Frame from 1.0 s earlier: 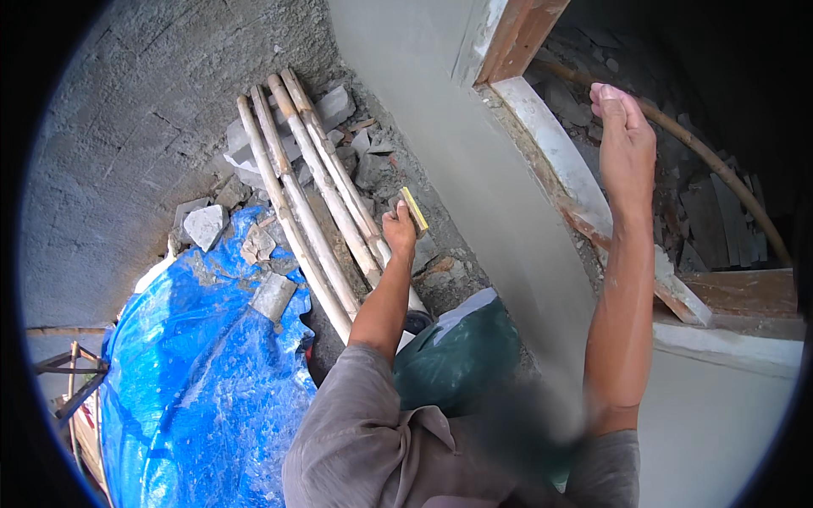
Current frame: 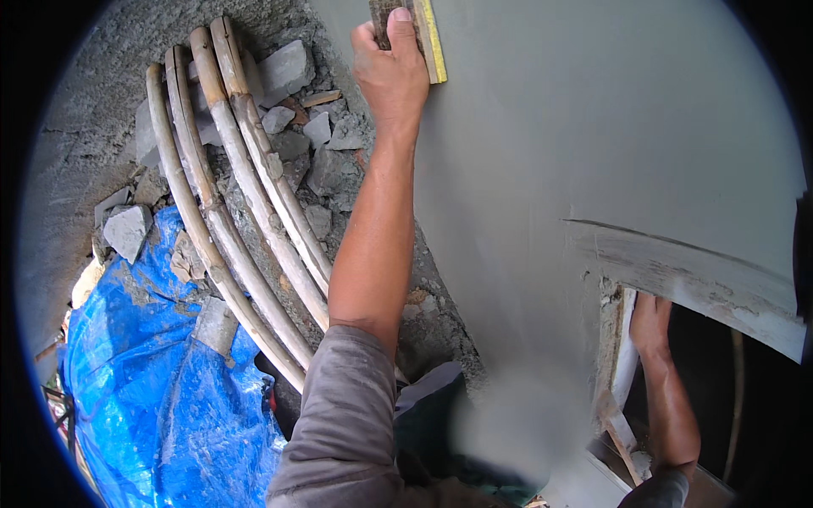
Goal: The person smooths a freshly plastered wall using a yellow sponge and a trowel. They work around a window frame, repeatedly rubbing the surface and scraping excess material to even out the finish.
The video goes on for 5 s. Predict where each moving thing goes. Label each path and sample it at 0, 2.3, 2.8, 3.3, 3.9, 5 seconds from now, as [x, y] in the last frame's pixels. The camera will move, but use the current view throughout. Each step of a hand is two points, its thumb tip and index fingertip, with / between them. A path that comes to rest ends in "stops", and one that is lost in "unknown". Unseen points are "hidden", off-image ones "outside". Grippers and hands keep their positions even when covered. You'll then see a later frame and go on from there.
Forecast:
yellow sponge float with wooden handle: [413, 32] [354, 68] [374, 91] [434, 164] [528, 53] [484, 163]
left hand: [407, 58]/[398, 73] [346, 59]/[345, 78] [370, 85]/[369, 104] [415, 137]/[410, 150] [521, 68]/[481, 74] [445, 139]/[432, 144]

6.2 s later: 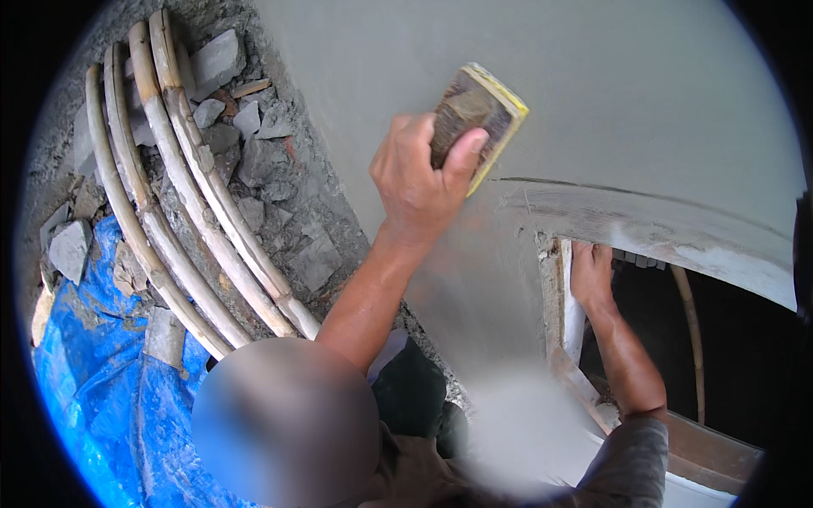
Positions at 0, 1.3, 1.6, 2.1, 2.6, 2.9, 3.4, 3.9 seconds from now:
yellow sponge float with wooden handle: [478, 122] [362, 181] [363, 275] [315, 73] [425, 244] [424, 307] [482, 313] [321, 154]
left hand: [472, 111]/[422, 99] [354, 177]/[347, 188] [355, 270]/[348, 275] [315, 63]/[307, 67] [432, 256]/[417, 240] [416, 313]/[407, 297] [470, 330]/[469, 309] [325, 164]/[320, 144]
right hand: [577, 229]/[574, 215] [593, 250]/[591, 235] [587, 220]/[582, 216] [598, 216]/[591, 216] [495, 432]/[476, 398] [483, 414]/[465, 400] [461, 413]/[445, 403] [453, 404]/[442, 395]

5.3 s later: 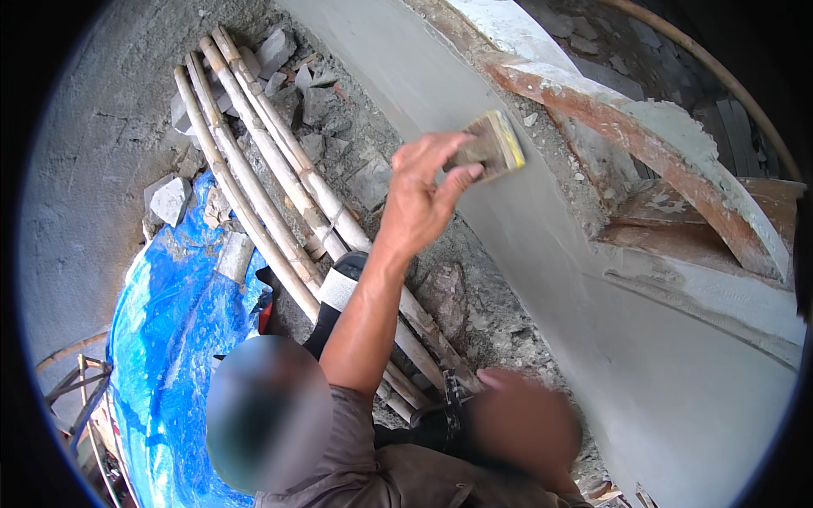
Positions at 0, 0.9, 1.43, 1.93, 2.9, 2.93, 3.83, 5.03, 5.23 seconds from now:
yellow sponge float with wooden handle: [486, 147] [540, 267] [350, 103] [503, 247] [343, 67] [348, 75] [512, 303] [569, 298] [582, 387]
left hand: [476, 175]/[470, 140] [522, 289]/[529, 264] [350, 111]/[346, 100] [493, 265]/[495, 246] [337, 73]/[338, 64] [343, 81]/[345, 71] [503, 312]/[503, 299] [547, 314]/[559, 296] [567, 394]/[581, 380]
right hand: [493, 397]/[486, 376] [487, 423]/[484, 403] [484, 410]/[483, 390] [486, 415]/[484, 394] [451, 364]/[458, 353] [449, 367]/[456, 354] [478, 434]/[481, 407] [476, 464]/[478, 438] [477, 463]/[480, 436]

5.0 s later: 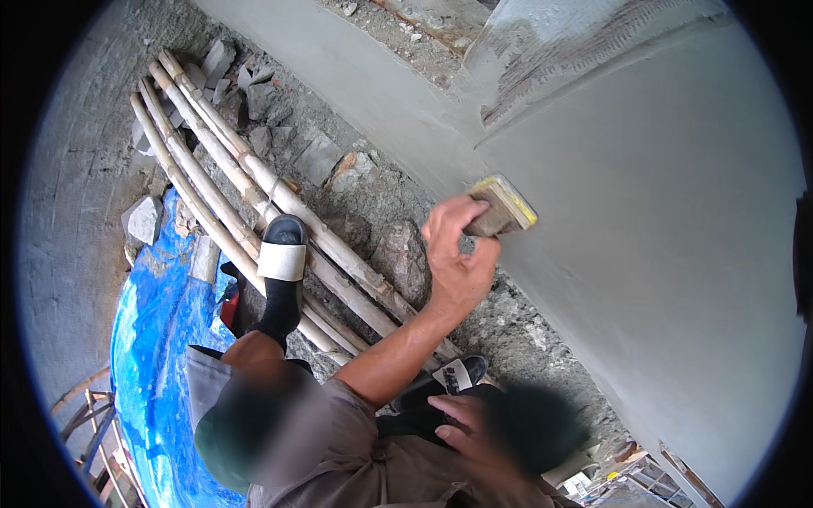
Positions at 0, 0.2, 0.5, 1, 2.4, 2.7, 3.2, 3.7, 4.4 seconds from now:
yellow sponge float with wooden handle: [499, 207] [557, 328] [644, 415] [644, 501] [488, 417] [585, 436] [662, 338] [548, 319] [509, 220]
left hand: [479, 233]/[482, 204] [540, 340]/[554, 319] [614, 413]/[644, 396] [533, 448]/[566, 424] [646, 62]/[564, 20] [580, 36]/[526, 10] outside outside unknown
right hand: [436, 432]/[436, 401] [435, 431]/[436, 398] [508, 405]/[514, 368] outside/[665, 505] [506, 426]/[495, 417] [595, 455]/[585, 448] [668, 362]/[646, 347] [554, 334]/[542, 322] [533, 263]/[525, 256]

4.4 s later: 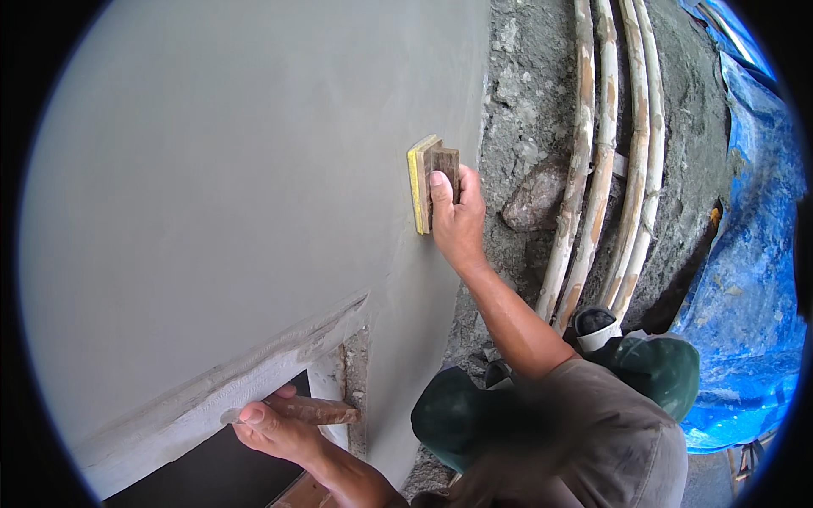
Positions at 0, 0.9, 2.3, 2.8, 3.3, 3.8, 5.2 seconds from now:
yellow sponge float with wooden handle: [431, 182] [438, 193] [442, 220] [404, 266] [424, 144] [379, 222] [470, 42]
left hand: [232, 414]/[265, 390] [228, 397]/[267, 380] [229, 392]/[265, 373] [226, 391]/[258, 370] [228, 382]/[265, 368] [233, 389]/[244, 372] [170, 400]/[119, 432]
right hand: [445, 138]/[448, 140] [433, 173]/[445, 167] [444, 213]/[454, 204] [407, 253]/[422, 237] [424, 126]/[442, 119] [377, 233]/[398, 204] [478, 32]/[480, 38]

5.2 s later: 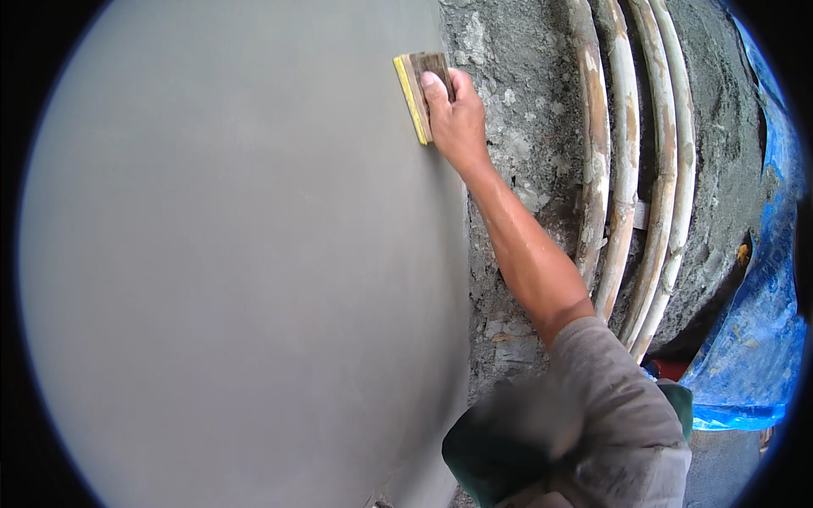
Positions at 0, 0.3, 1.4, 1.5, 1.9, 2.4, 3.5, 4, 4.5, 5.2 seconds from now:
yellow sponge float with wooden handle: [420, 93] [436, 196] [421, 97] [442, 29] [451, 70] [462, 193] [414, 311] [455, 136] [439, 93] outside
right hand: [428, 79]/[433, 79] [442, 178]/[442, 179] [423, 70]/[431, 74] [448, 12]/[453, 23] [455, 54]/[462, 66] [467, 181]/[469, 187] [425, 296]/[429, 283] [465, 123]/[469, 128] [450, 78]/[458, 92] outside

